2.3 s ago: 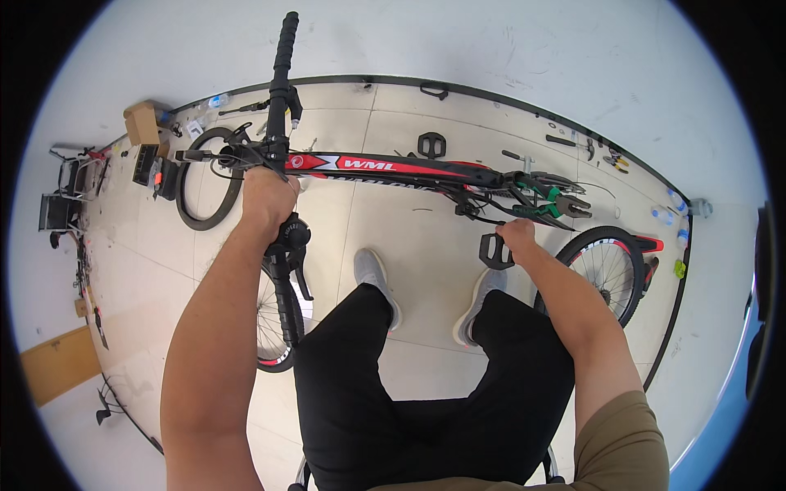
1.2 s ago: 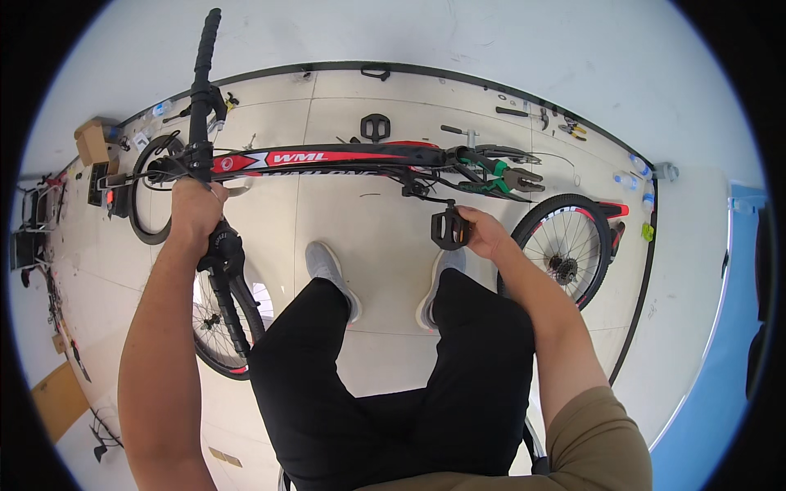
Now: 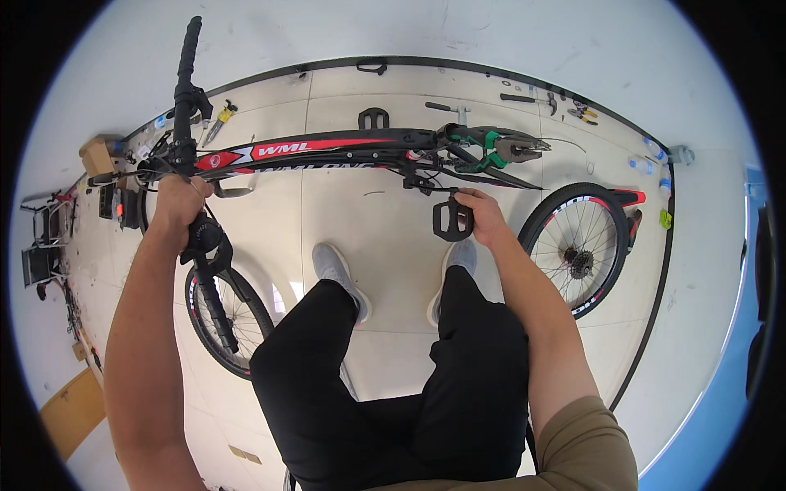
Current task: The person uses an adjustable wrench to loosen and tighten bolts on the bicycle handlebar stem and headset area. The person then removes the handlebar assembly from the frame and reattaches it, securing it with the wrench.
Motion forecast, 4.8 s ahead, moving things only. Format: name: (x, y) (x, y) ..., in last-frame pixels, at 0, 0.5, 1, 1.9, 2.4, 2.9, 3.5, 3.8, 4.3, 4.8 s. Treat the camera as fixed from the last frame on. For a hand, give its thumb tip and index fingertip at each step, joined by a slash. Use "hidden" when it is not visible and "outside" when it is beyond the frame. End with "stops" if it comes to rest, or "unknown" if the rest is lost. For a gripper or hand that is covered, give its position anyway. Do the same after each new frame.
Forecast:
black and red bicycle frame: (303, 151) (304, 150) (310, 147) (311, 149) (321, 145) (323, 144) (320, 142) stops
left hand: (208, 185)/(205, 193) (211, 178)/(210, 189) (217, 172)/(216, 186) (218, 173)/(212, 191) (232, 169)/(222, 179) (231, 166)/(224, 181) (224, 165)/(220, 185) (219, 171)/(216, 188) (218, 171)/(216, 186) (217, 170)/(220, 182)

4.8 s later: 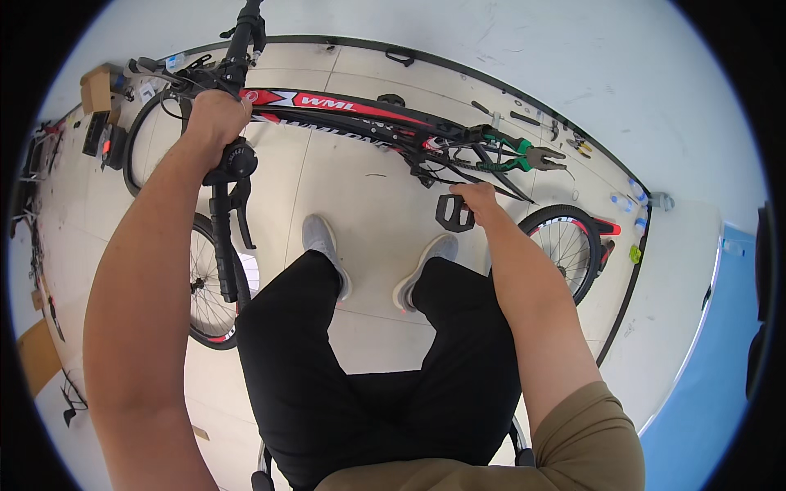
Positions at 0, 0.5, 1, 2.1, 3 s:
left hand: (243, 111)/(241, 124) (240, 111)/(232, 124) (229, 116)/(230, 127) stops

